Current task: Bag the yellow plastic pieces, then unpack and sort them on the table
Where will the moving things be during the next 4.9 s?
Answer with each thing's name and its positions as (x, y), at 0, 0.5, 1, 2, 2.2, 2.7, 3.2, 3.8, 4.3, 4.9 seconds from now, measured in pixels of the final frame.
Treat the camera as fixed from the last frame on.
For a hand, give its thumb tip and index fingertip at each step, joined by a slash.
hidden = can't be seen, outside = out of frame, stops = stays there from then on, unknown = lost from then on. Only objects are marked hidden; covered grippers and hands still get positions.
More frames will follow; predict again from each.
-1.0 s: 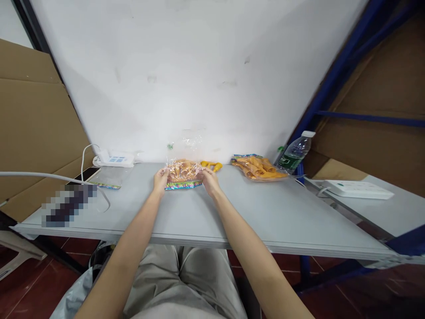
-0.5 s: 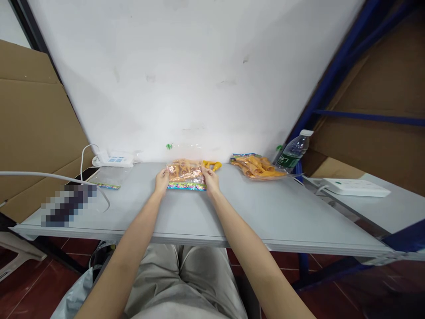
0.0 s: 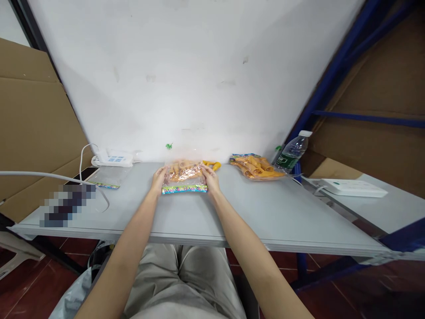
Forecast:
clear plastic bag with colorful strip: (185, 172) (184, 174) (186, 175) (193, 165) (199, 159) (199, 153) (136, 131) (113, 170) (110, 168) (111, 174)
left hand: (169, 165)/(170, 169) (173, 167)/(171, 172) (171, 166)/(173, 172) (176, 171)/(168, 160) (197, 192)/(197, 170) (188, 174)/(202, 168) (133, 153)/(145, 142) (116, 185)/(120, 177) (123, 178)/(123, 171) (156, 176)/(155, 167)
right hand: (201, 166)/(200, 166) (199, 167)/(201, 171) (204, 165)/(203, 169) (209, 164)/(208, 165) (215, 164)/(214, 165) (214, 162)/(212, 161) (204, 164)/(204, 163) (191, 179)/(190, 179) (190, 180)/(189, 180) (190, 178)/(189, 175)

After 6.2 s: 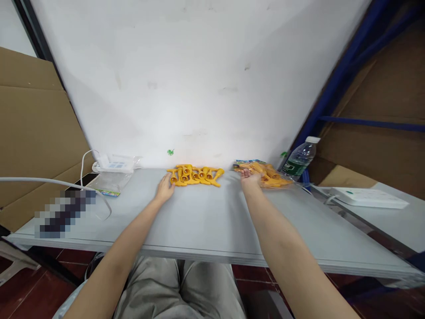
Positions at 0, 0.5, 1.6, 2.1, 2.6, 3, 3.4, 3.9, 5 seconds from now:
clear plastic bag with colorful strip: (261, 171) (261, 171) hidden (190, 169) (191, 160) (195, 149) (185, 164) (188, 178) (184, 181)
bunch of yellow plastic pieces: (262, 172) (262, 172) hidden (190, 170) (190, 165) (186, 175) stops
right hand: (264, 174)/(249, 166) (257, 163)/(249, 164) unknown

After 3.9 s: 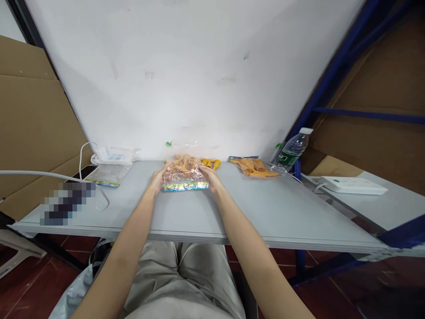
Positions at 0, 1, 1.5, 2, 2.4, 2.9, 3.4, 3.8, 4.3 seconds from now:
clear plastic bag with colorful strip: (186, 168) (182, 171) (186, 173) (182, 177) (182, 178) (185, 171) (202, 160) (159, 147) (113, 165)
left hand: (170, 165)/(170, 171) (165, 162)/(165, 168) (168, 163)/(171, 172) (166, 162)/(164, 171) (163, 163)/(162, 171) (165, 164)/(163, 164) (189, 182)/(204, 172) (150, 162)/(162, 153) (113, 178)/(118, 173)

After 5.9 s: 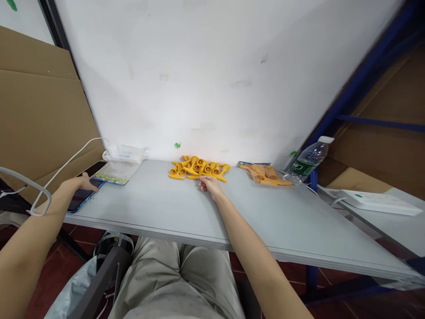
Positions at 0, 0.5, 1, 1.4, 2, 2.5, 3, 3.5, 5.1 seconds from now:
clear plastic bag with colorful strip: (266, 175) (266, 175) (266, 175) (267, 174) (251, 158) (199, 155) (186, 161) (186, 162) (190, 152)
bunch of yellow plastic pieces: (266, 175) (266, 175) (266, 175) (267, 175) (247, 159) (198, 154) (184, 162) (185, 162) (188, 171)
right hand: (199, 179)/(198, 179) (198, 178)/(198, 179) (247, 176)/(246, 177) (258, 178)/(257, 177) (265, 148)/(266, 151) (221, 143)/(223, 150) (193, 164)/(198, 167) (197, 161)/(198, 163) (206, 161)/(204, 164)

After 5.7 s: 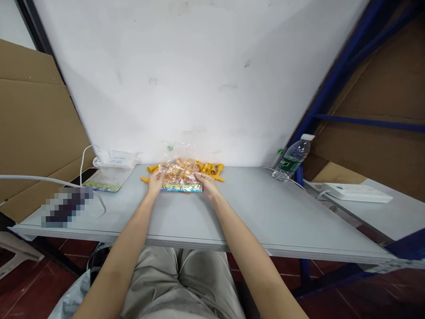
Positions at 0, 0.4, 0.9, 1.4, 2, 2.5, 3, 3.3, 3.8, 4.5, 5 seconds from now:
clear plastic bag with colorful strip: (181, 169) (182, 171) (183, 172) (186, 176) (185, 175) (183, 176) (177, 181) (178, 181) (196, 165) (155, 138) (112, 171)
right hand: (192, 172)/(193, 175) (194, 172)/(195, 173) (196, 170)/(194, 170) (202, 167)/(201, 170) (201, 169)/(202, 172) (199, 170)/(205, 172) (192, 176)/(196, 177) (193, 173)/(197, 177) (214, 166)/(213, 169) (210, 165)/(212, 167) (204, 168)/(205, 170)

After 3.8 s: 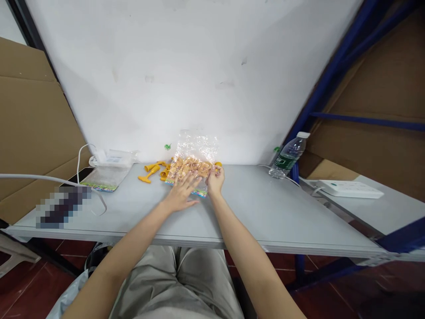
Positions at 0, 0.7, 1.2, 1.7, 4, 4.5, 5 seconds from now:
clear plastic bag with colorful strip: (194, 164) (152, 137) (109, 171) stops
left hand: (195, 197)/(200, 177) (144, 162)/(156, 152) (108, 185)/(113, 180) (119, 182)/(118, 177) unknown
right hand: (212, 164)/(211, 167) (208, 164)/(210, 166) (201, 167)/(203, 169) (195, 171)/(197, 171) (183, 185)/(180, 178) stops

